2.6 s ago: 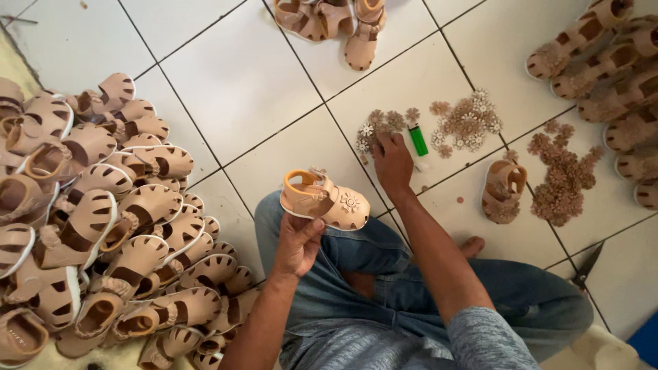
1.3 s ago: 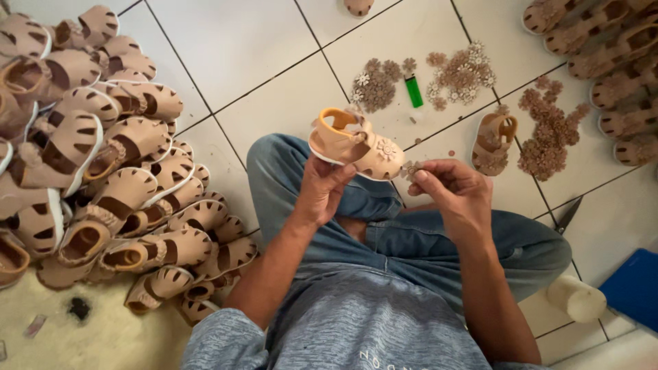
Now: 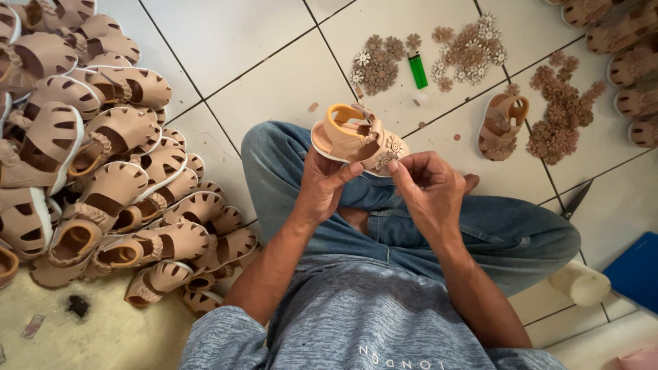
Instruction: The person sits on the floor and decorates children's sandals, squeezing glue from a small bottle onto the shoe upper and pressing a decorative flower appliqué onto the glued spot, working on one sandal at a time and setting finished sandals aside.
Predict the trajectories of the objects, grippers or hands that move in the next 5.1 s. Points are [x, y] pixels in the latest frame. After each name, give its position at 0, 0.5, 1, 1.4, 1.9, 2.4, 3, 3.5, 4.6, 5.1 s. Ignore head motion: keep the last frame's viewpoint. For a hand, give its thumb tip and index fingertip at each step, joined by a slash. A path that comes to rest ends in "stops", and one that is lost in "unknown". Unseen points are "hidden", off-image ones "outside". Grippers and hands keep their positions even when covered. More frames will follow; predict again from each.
tan sandal with flowers: [359, 141] [357, 141] [381, 142] [396, 145] [407, 150] [413, 149] [417, 155] [400, 150] [352, 137] [340, 128]
tan flower appliqué: [392, 157] [388, 156] [378, 169] [381, 181] [377, 182] [379, 181] [388, 186] [380, 176] [338, 154] [327, 151]
left hand: [359, 167]/[342, 122] [358, 168]/[342, 126] [354, 134]/[379, 131] [374, 134]/[397, 140] [385, 139]/[403, 128] [390, 136]/[409, 124] [403, 142]/[415, 127] [379, 128]/[405, 139] [328, 124]/[363, 125] [315, 117]/[346, 115]
right hand: [395, 162]/[400, 165] [389, 160]/[398, 165] [421, 165]/[428, 143] [387, 183]/[387, 172] [383, 184]/[387, 184] [391, 183]/[387, 183] [399, 184]/[398, 184] [399, 170]/[401, 166] [403, 168]/[410, 162] [407, 101]/[422, 90]

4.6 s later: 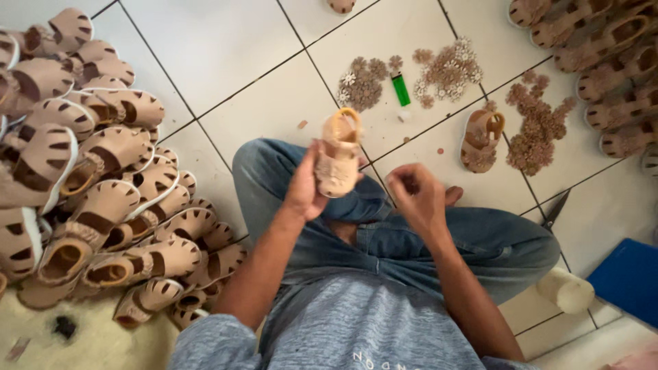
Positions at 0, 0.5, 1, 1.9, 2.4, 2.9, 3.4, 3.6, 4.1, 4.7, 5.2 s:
tan sandal with flowers: [338, 153] [327, 145] [357, 140] [366, 140] [366, 140] [365, 142] [367, 142] [365, 141] [365, 145] [363, 146] [318, 144]
small white glue bottle: [404, 115] [409, 120] [453, 189] [430, 215] [429, 216] [432, 217] [430, 214] [432, 216] [427, 215] [427, 214] [436, 164]
tan flower appliqué: [326, 170] [315, 167] [343, 167] [354, 169] [353, 170] [352, 172] [354, 170] [352, 171] [353, 174] [349, 175] [305, 169]
left hand: [315, 141]/[349, 142] [303, 134]/[332, 133] [331, 133]/[361, 125] [336, 136]/[366, 127] [338, 136]/[366, 127] [335, 137]/[366, 127] [338, 137]/[366, 129] [335, 137]/[364, 129] [336, 139]/[365, 131] [334, 143]/[363, 133] [295, 145]/[320, 131]
right hand: [389, 181]/[396, 176] [392, 118]/[405, 107] [460, 195]/[461, 183] [437, 212]/[450, 202] [436, 211]/[449, 204] [439, 213]/[451, 208] [437, 212]/[449, 205] [440, 213]/[451, 205] [435, 214]/[445, 203] [434, 214]/[445, 205] [428, 173]/[433, 164]

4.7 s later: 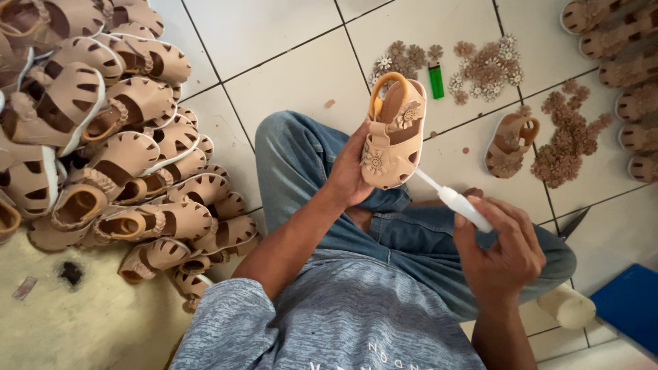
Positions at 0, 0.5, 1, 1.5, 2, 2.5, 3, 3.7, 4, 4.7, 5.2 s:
tan sandal with flowers: [394, 133] [346, 125] [325, 133] [369, 142] [373, 141] [383, 143] [382, 142] [409, 145] [414, 148] [419, 152] [422, 153]
small white glue bottle: [463, 208] [463, 162] [417, 119] stops
tan flower appliqué: [374, 160] [329, 149] [311, 153] [350, 162] [355, 160] [364, 161] [363, 161] [389, 168] [395, 172] [402, 178] [407, 181]
tan flower appliqué: hidden hidden hidden hidden hidden [560, 155] [544, 175] [457, 183] [446, 178] [431, 183] [430, 184]
left hand: [364, 125]/[395, 119] [323, 122]/[349, 112] [307, 130]/[328, 121] [352, 133]/[375, 132] [357, 131]/[381, 132] [365, 133]/[389, 133] [363, 133]/[389, 132] [386, 134]/[414, 134] [389, 136]/[416, 136] [393, 134]/[421, 139] [397, 135]/[423, 138]
right hand: [463, 210]/[478, 201] [454, 169]/[460, 161] [411, 119]/[421, 114] [523, 133]/[526, 129] [538, 147]/[540, 148] [571, 160]/[565, 157] [558, 170]/[555, 165] [470, 187]/[461, 184] [460, 184]/[453, 185] [441, 185]/[439, 189] [438, 185]/[438, 188]

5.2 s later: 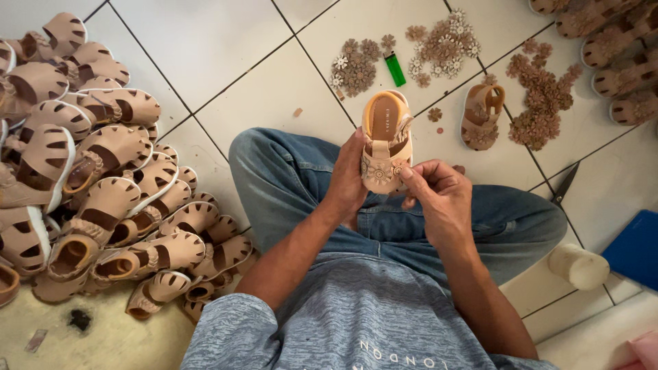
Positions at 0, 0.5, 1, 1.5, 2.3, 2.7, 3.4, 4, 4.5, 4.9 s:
tan sandal with flowers: [387, 143] [386, 149] [393, 165] [389, 175] [388, 184] [375, 156] [372, 150] [362, 160] [359, 160] [359, 180]
tan sandal with flowers: [481, 116] [481, 116] [481, 116] [481, 116] [481, 116] [481, 116] [481, 116] [481, 116] [463, 117] [424, 166]
tan flower appliqué: [378, 173] [378, 176] [372, 185] [369, 192] [362, 197] [360, 177] [368, 171] [349, 180] [331, 172] [329, 177]
tan flower appliqué: [400, 171] [397, 174] [390, 193] [384, 200] [375, 208] [379, 183] [386, 168] [368, 183] hidden hidden
left hand: [358, 131]/[385, 128] [360, 135]/[387, 136] [377, 143]/[398, 156] [379, 149]/[396, 166] [379, 155]/[398, 177] [354, 139]/[387, 148] [337, 132]/[383, 138] [338, 147]/[376, 152] [337, 140]/[366, 153] [347, 151]/[373, 152]
right hand: [407, 171]/[409, 174] [401, 176]/[405, 193] [409, 195]/[407, 175] [387, 204]/[391, 196] [382, 213]/[383, 214] [415, 190]/[414, 168] [410, 192]/[411, 173] [479, 126]/[520, 111] [453, 149]/[471, 113] [446, 183]/[437, 139]

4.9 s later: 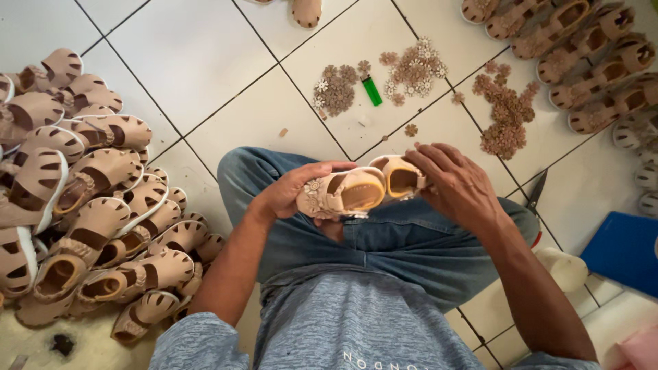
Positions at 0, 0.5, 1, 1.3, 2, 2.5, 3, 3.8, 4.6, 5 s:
tan sandal with flowers: [340, 193] [351, 209] [344, 216] [336, 209] [338, 203] [342, 199] [342, 189] [349, 177] [439, 29] outside
tan sandal with flowers: [399, 177] [397, 194] [413, 196] [407, 189] [409, 180] [410, 186] [408, 177] [414, 175] outside outside
tan flower appliqué: [313, 191] [327, 204] [320, 210] [311, 204] hidden hidden hidden hidden hidden hidden
left hand: [328, 166]/[353, 167] [345, 182]/[369, 179] [342, 189]/[367, 188] [332, 181]/[361, 184] [332, 177]/[359, 183] [342, 174]/[364, 183] [348, 163]/[367, 174] [349, 152]/[368, 164] [277, 95]/[307, 99] [289, 97]/[315, 101]
right hand: [422, 193]/[409, 152] [416, 207]/[400, 165] [422, 233]/[444, 171] [415, 229]/[440, 175] [385, 238]/[379, 210] [377, 225]/[352, 209] [389, 212]/[364, 193] [398, 201]/[386, 178] [436, 13]/[465, 2] outside

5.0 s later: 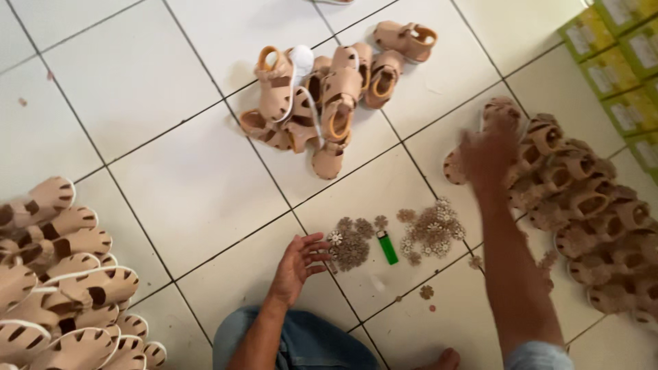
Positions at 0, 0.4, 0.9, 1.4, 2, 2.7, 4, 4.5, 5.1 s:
plain tan sandal: [340, 101] [346, 96] [343, 197] [320, 245] [275, 242] stops
plain tan sandal: [329, 157] [329, 157] [329, 157] [336, 154] [344, 320] outside outside outside outside
left hand: [296, 238]/[322, 237] [305, 237]/[326, 234] [294, 231]/[298, 217] [313, 241]/[303, 231] [333, 323]/[338, 300] outside [366, 360]/[370, 336] [389, 364]/[383, 347] [393, 365]/[384, 342]
right hand: [463, 127]/[486, 109] [329, 135]/[348, 104] [333, 223]/[345, 206] [339, 155]/[346, 146] [348, 329]/[345, 312] outside outside outside outside

